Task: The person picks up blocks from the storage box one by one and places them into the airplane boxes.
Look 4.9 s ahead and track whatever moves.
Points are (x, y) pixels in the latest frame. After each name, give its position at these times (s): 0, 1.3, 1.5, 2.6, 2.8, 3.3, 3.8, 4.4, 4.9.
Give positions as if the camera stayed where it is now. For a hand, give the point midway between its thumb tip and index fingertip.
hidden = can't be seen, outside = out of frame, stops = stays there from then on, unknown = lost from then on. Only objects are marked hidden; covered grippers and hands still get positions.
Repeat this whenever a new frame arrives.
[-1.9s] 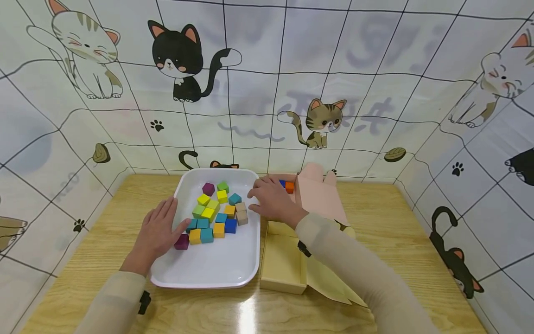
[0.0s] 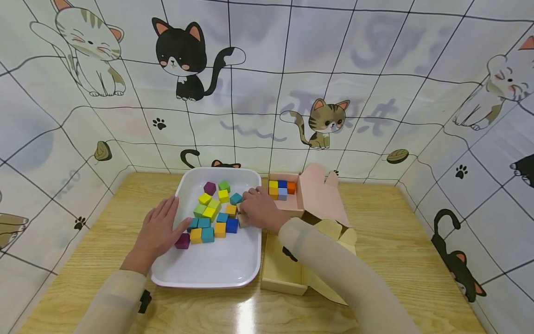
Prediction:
plain wooden block: (243, 220) (249, 202) (260, 193) (291, 191) (290, 191) (291, 193) (290, 194) hidden hidden
right hand: (246, 217) (254, 204) (265, 195) (289, 189) (289, 187) (293, 188) (296, 191) (287, 189) (267, 197)

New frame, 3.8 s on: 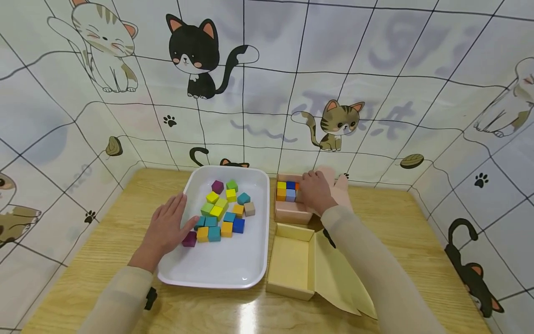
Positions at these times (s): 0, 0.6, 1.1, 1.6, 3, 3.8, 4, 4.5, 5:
dark blue block: (239, 225) (239, 225) (239, 225) (239, 225) (243, 225) (247, 221) (251, 214) (274, 190) (290, 194)
right hand: (305, 193) (295, 191) (275, 198) (258, 213) (248, 225) (252, 220) (256, 213) (279, 191) (294, 193)

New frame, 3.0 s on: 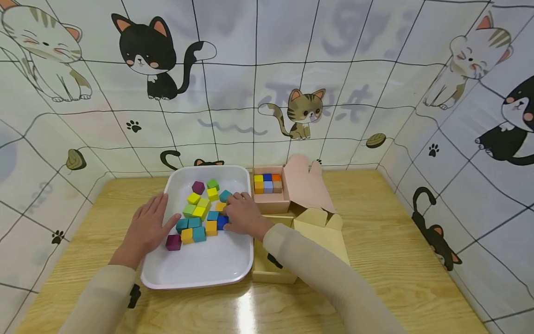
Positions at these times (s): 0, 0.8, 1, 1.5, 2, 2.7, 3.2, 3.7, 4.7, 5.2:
dark blue block: (222, 223) (225, 218) (228, 211) (248, 185) (266, 186) (260, 193) stops
right hand: (227, 222) (230, 216) (233, 209) (254, 184) (269, 185) (263, 192) (264, 193) (264, 194) (219, 217) (212, 225)

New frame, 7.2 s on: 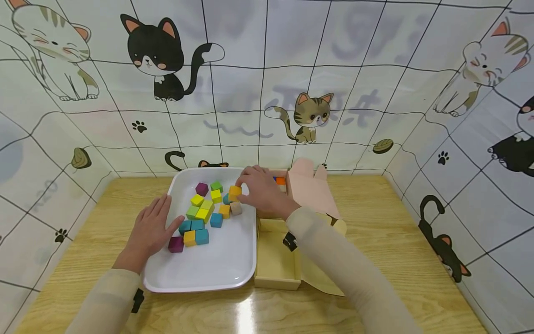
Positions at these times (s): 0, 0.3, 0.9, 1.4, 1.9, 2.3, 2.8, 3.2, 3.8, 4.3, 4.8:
orange block: (234, 193) (260, 185) (274, 194) stops
right hand: (240, 194) (263, 185) (277, 195) (276, 196) (276, 193) (263, 188) (240, 202) (238, 207) (239, 206) (240, 206) (241, 198)

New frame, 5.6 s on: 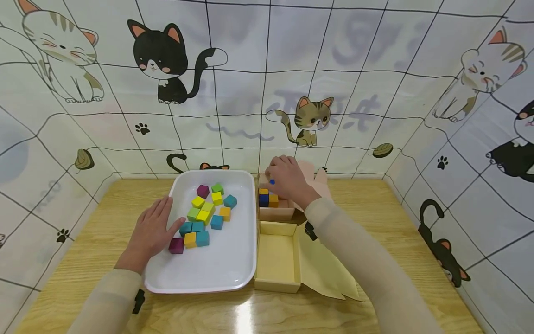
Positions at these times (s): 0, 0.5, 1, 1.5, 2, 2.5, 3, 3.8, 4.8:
plain wooden block: (264, 181) (282, 189) (283, 197) (282, 198) (281, 198) (281, 199) hidden hidden (285, 198)
right hand: (267, 184) (287, 191) (290, 200) (291, 198) (287, 200) (288, 196) (276, 190) (258, 202) (240, 204)

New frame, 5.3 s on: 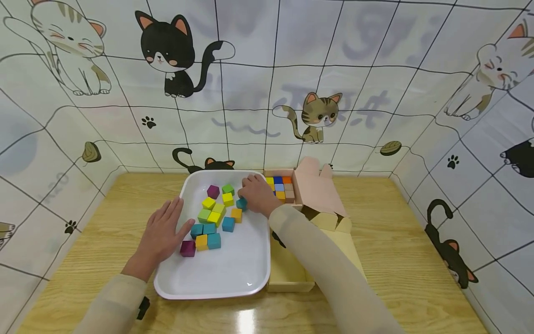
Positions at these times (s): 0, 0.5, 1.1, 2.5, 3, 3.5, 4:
teal block: (241, 203) (243, 202) (255, 179) (272, 197) (271, 198) stops
right hand: (245, 201) (248, 200) (260, 180) (279, 198) (276, 200) stops

